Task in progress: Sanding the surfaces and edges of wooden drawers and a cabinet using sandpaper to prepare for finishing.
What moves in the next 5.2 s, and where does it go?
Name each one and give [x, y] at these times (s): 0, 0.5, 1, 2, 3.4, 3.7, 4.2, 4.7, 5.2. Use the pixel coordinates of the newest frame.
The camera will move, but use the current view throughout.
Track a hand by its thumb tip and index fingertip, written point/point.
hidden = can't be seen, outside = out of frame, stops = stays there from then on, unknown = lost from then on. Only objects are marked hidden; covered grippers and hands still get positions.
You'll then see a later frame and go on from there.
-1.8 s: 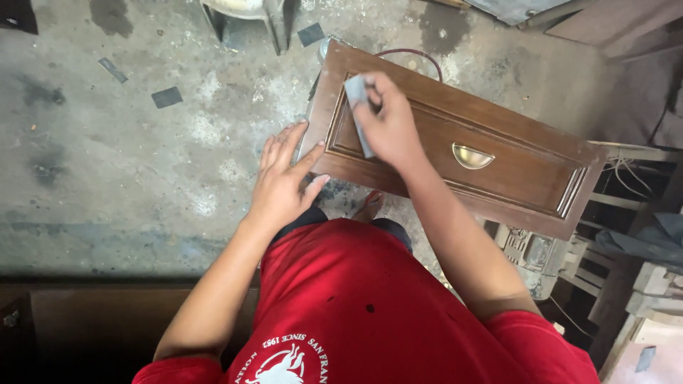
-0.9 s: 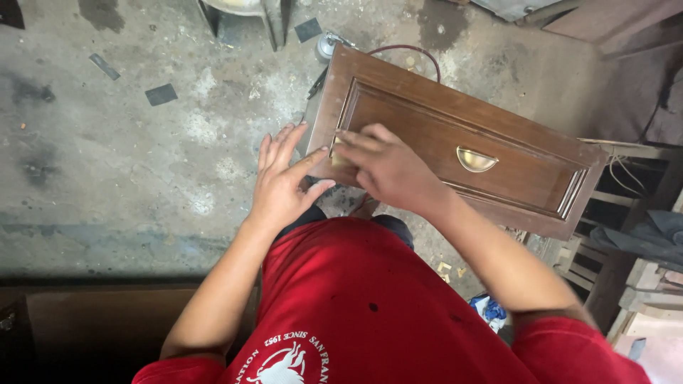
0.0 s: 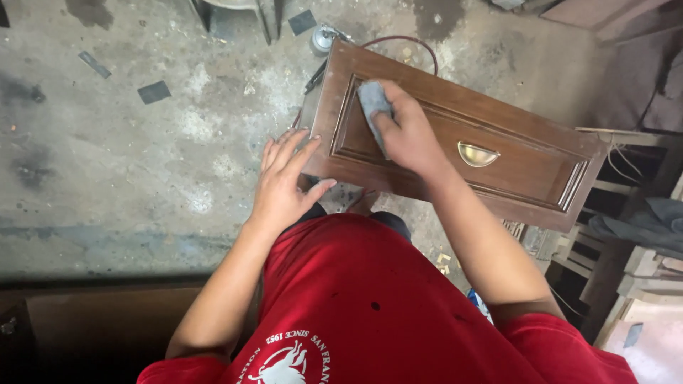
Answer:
brown wooden drawer with brass handle: [459, 140] [464, 139] [466, 140] [470, 141] [473, 147] [471, 147] [478, 143] [466, 141] [471, 144]
folded grey and yellow sandpaper: [374, 107] [374, 124] [365, 116] [496, 134] [582, 165] [572, 164] [508, 143] [418, 120] [363, 101]
left hand: [334, 185]/[319, 140] [350, 188]/[342, 143] [361, 195]/[361, 153] [380, 191]/[364, 154] [481, 206]/[478, 185] [477, 206]/[473, 185] [448, 207]/[446, 181] [405, 211]/[403, 178] [401, 210]/[394, 179]
right hand: [375, 114]/[363, 86] [391, 137]/[368, 114] [378, 129]/[362, 109] [498, 150]/[485, 145] [584, 184]/[580, 163] [579, 176]/[571, 162] [516, 156]/[505, 141] [430, 129]/[416, 110] [378, 104]/[364, 85]

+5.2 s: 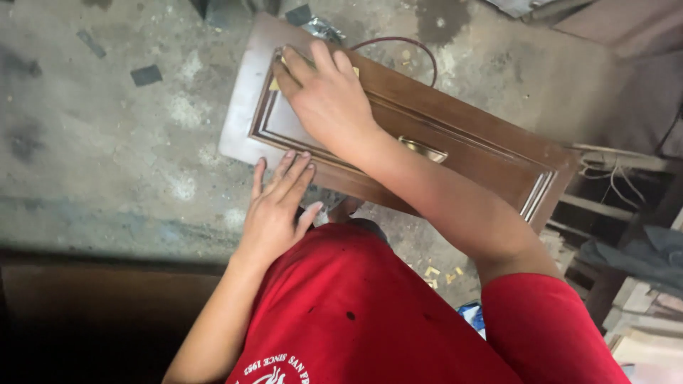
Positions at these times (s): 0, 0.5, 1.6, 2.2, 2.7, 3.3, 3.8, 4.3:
brown wooden drawer with brass handle: [400, 137] [417, 141] [415, 144] [414, 145] [410, 141] [402, 136] [387, 120] [386, 122]
folded grey and yellow sandpaper: [280, 79] [456, 138] [529, 227] [520, 194] [471, 198] [278, 127] [286, 112] [289, 89]
left hand: [320, 203]/[314, 168] [341, 205]/[326, 168] [415, 211]/[428, 189] [403, 213]/[403, 175] [364, 203]/[364, 160] [250, 136]/[216, 88] [241, 104]/[234, 65] [247, 100]/[229, 48]
right hand: [297, 84]/[280, 62] [474, 159]/[446, 134] [535, 239]/[536, 239] [520, 208]/[514, 194] [465, 212]/[467, 196] [282, 144]/[270, 130] [288, 129]/[278, 112] [296, 105]/[286, 88]

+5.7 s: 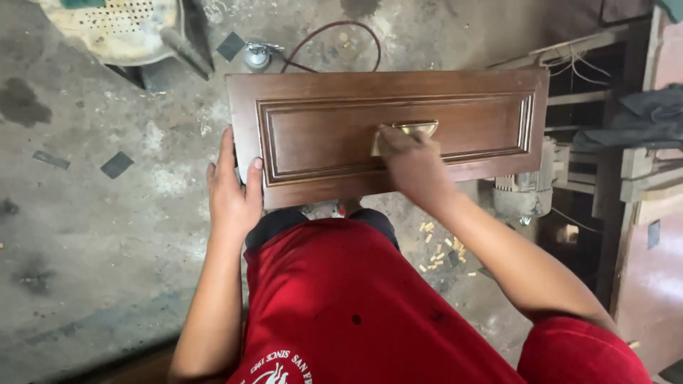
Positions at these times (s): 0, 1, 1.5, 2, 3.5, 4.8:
folded grey and yellow sandpaper: [381, 142] [467, 134] [511, 112] [506, 112] [415, 106] [556, 47]
left hand: [258, 161]/[228, 129] [256, 160]/[231, 129] [262, 148]/[236, 120] [273, 137]/[236, 101] [274, 128]/[235, 97] [426, 136]/[390, 117]
right hand: [392, 156]/[379, 142] [469, 149]/[451, 130] [506, 129]/[496, 122] [508, 130]/[501, 128] [434, 117]/[414, 119] [560, 61]/[553, 46]

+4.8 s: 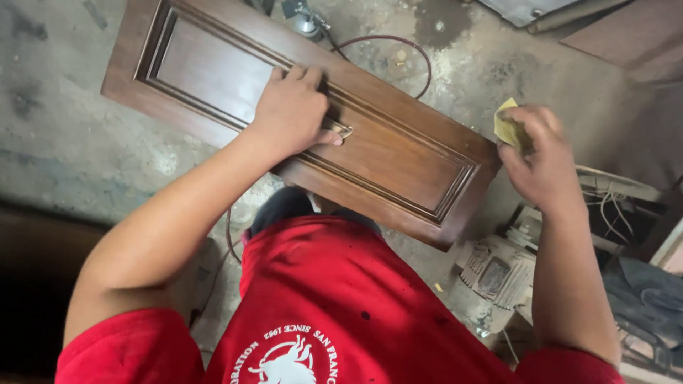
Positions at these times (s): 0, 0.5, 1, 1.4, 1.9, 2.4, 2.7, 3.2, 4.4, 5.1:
brown wooden drawer with brass handle: [304, 112] [312, 106] [330, 120] [327, 119] [334, 128] [343, 137] [359, 145] [361, 161] [353, 129] [365, 155]
folded grey and yellow sandpaper: [509, 125] [581, 133] [464, 81] [338, 105] [354, 110] [440, 157] [370, 125] [406, 146] [419, 188] [390, 168]
left hand: [340, 146]/[316, 107] [341, 136]/[328, 111] [384, 194]/[328, 174] [394, 202]/[343, 189] [396, 198]/[341, 190] [406, 193]/[361, 181] [467, 189]/[425, 185] [475, 201]/[437, 196] [488, 199]/[405, 211] [468, 213]/[405, 210]
right hand: [508, 143]/[505, 121] [580, 152]/[577, 119] [480, 95]/[452, 82] [343, 94]/[338, 106] [356, 102]/[341, 114] [443, 136]/[439, 138] [386, 113]/[374, 115] [446, 144]/[416, 157] [451, 175]/[432, 193] [417, 157]/[412, 159]

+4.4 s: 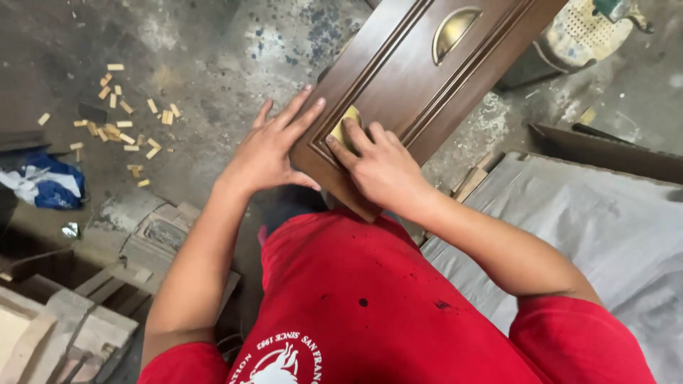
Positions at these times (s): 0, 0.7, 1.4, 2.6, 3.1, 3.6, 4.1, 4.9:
brown wooden drawer with brass handle: [443, 53] [431, 48] [433, 60] [453, 28] [435, 42] [444, 35] [439, 35] [436, 31]
folded grey and yellow sandpaper: [346, 126] [377, 96] [402, 67] [407, 99] [410, 80] [378, 139] [408, 6] outside
left hand: [317, 198]/[326, 103] [329, 161]/[346, 89] [340, 75]/[393, 91] [365, 84]/[388, 111] [365, 71]/[367, 90] [328, 134]/[359, 153] [369, 48]/[404, 44] outside
right hand: [354, 161]/[335, 140] [383, 127]/[382, 121] [391, 245]/[401, 246] [381, 201]/[374, 197] [371, 209]/[369, 206] [383, 205]/[379, 207] [376, 204]/[375, 203] [368, 200]/[373, 191]

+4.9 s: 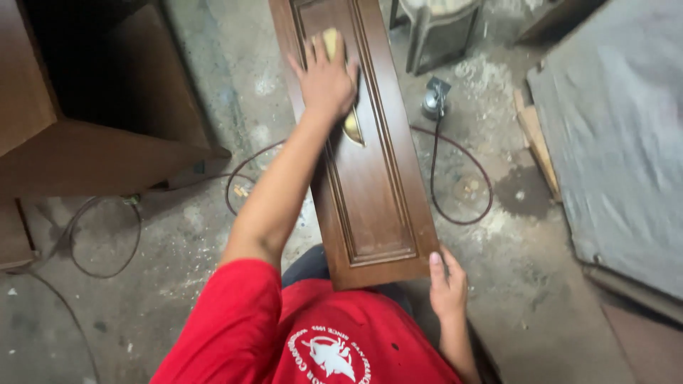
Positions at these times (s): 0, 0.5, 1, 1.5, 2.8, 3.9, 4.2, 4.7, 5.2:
brown wooden drawer with brass handle: [354, 123] [356, 124] [358, 123] [359, 117] [355, 115] [338, 147] [336, 110] [341, 105] [350, 175]
folded grey and yellow sandpaper: [331, 45] [338, 47] [330, 35] hidden hidden [421, 321] [406, 285] [311, 285] hidden
left hand: [354, 58]/[340, 33] [340, 59]/[335, 25] [339, 59]/[341, 26] [352, 20]/outside [291, 57]/[297, 23] [318, 266]/[336, 251] [308, 176]/[325, 173] [299, 148]/[328, 142] [319, 250]/[361, 255]
right hand: [435, 253]/[435, 241] [438, 251]/[440, 235] [436, 250]/[428, 240] [436, 250]/[427, 237] [397, 256]/[418, 228] [412, 332]/[431, 338] [402, 279]/[421, 280] [309, 281]/[348, 282] [310, 278]/[328, 279]

